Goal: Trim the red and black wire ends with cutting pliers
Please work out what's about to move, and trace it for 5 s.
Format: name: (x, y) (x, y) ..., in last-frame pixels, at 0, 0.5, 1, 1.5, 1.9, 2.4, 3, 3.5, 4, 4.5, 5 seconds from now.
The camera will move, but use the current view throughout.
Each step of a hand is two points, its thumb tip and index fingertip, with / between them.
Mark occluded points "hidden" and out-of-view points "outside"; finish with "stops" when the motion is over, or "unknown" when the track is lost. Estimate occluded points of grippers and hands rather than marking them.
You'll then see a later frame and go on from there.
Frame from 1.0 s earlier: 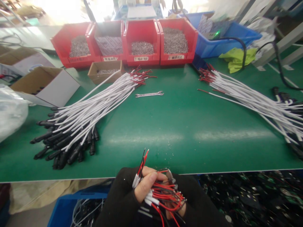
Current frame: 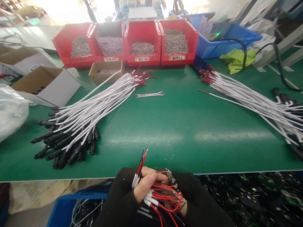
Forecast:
cutting pliers with orange handles: (172, 180) (173, 180) (172, 180) (182, 172) (182, 172) (185, 164) (182, 166) (175, 179) (172, 179) stops
left hand: (155, 172)/(167, 180) (155, 173)/(167, 179) (156, 174)/(169, 181) (155, 171)/(167, 175) (156, 175)/(165, 193) (155, 180)/(165, 184) (157, 170)/(172, 183) (156, 171)/(168, 181) (159, 170)/(169, 181) (159, 170)/(167, 177) (158, 170)/(168, 177)
right hand: (164, 196)/(155, 178) (159, 190)/(156, 184) (159, 187)/(156, 178) (165, 176)/(161, 179) (165, 177)/(162, 172) (163, 166)/(161, 165) (162, 170)/(163, 173) (160, 185)/(157, 182) (160, 184)/(156, 192) (155, 182)/(149, 184) (160, 180)/(156, 183)

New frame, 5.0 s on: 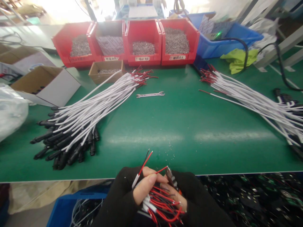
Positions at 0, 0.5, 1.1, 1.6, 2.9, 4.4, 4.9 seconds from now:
bundle of white cables with red and black wire ends: (153, 201) (153, 201) (154, 191) (154, 191) (154, 191) (154, 192) (153, 199)
cutting pliers with orange handles: (173, 180) (173, 180) (170, 176) (170, 175) (170, 175) (174, 172) (177, 175)
left hand: (159, 172)/(169, 179) (157, 174)/(170, 178) (153, 165)/(164, 167) (154, 165)/(164, 167) (154, 165)/(165, 166) (155, 165)/(165, 168) (158, 172)/(172, 173)
right hand: (161, 181)/(157, 184) (160, 182)/(157, 179) (158, 186)/(155, 178) (162, 195)/(154, 193) (157, 189)/(154, 175) (166, 180)/(157, 182) (167, 179)/(162, 175)

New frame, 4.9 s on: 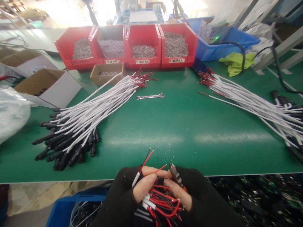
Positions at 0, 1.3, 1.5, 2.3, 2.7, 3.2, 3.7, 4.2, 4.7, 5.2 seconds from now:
cutting pliers with orange handles: (177, 176) (175, 176) (175, 176) (195, 158) (182, 159) (183, 165) (191, 161) (181, 176) (174, 177) (173, 176)
left hand: (157, 173)/(171, 174) (159, 174)/(170, 178) (159, 174)/(171, 177) (156, 177)/(162, 178) (156, 180)/(161, 174) (160, 175)/(169, 172) (156, 165)/(169, 164) (154, 166)/(168, 173) (154, 165)/(169, 170) (155, 165)/(169, 166)
right hand: (167, 180)/(162, 176) (162, 178)/(153, 174) (164, 178)/(159, 177) (158, 163)/(159, 162) (162, 162)/(162, 170) (165, 166)/(168, 169) (171, 160)/(171, 166) (166, 176)/(167, 196) (159, 184)/(154, 189) (155, 176)/(144, 175)

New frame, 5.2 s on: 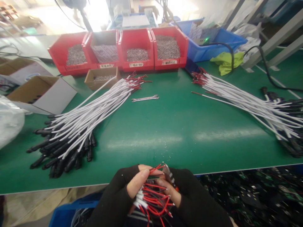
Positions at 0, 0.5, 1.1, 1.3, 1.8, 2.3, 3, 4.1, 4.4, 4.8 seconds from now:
left hand: (150, 167)/(164, 167) (150, 167)/(164, 173) (151, 166)/(164, 170) (150, 166)/(164, 169) (151, 168)/(165, 176) (151, 169)/(165, 177) (151, 169)/(163, 176) (150, 170)/(163, 178) (151, 169)/(163, 177) (151, 168)/(164, 176)
right hand: (151, 177)/(140, 177) (151, 180)/(138, 176) (152, 175)/(136, 174) (153, 176)/(139, 175) (162, 179)/(157, 174) (159, 177)/(155, 178) (161, 183)/(155, 181) (166, 189)/(156, 175) (161, 181)/(154, 182) (163, 190)/(155, 180)

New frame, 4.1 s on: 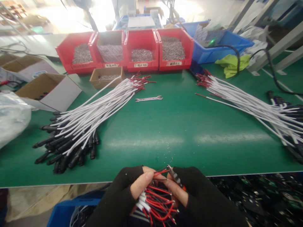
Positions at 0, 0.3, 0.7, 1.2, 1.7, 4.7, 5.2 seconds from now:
bundle of white cables with red and black wire ends: (148, 201) (148, 200) (148, 200) (148, 200) (148, 200) hidden (103, 103)
right hand: (168, 190)/(158, 176) (164, 182)/(156, 182) (165, 190)/(157, 180) (161, 176)/(159, 185) (162, 184)/(153, 178) unknown

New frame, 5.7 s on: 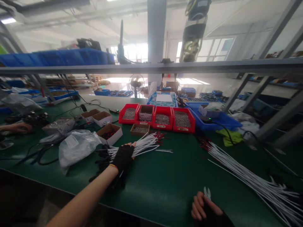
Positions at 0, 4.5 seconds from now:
cutting pliers with orange handles: (207, 195) (187, 202)
left hand: (136, 155)/(137, 146) (135, 193)/(136, 189)
right hand: (201, 193)/(200, 204) (197, 188)/(192, 192)

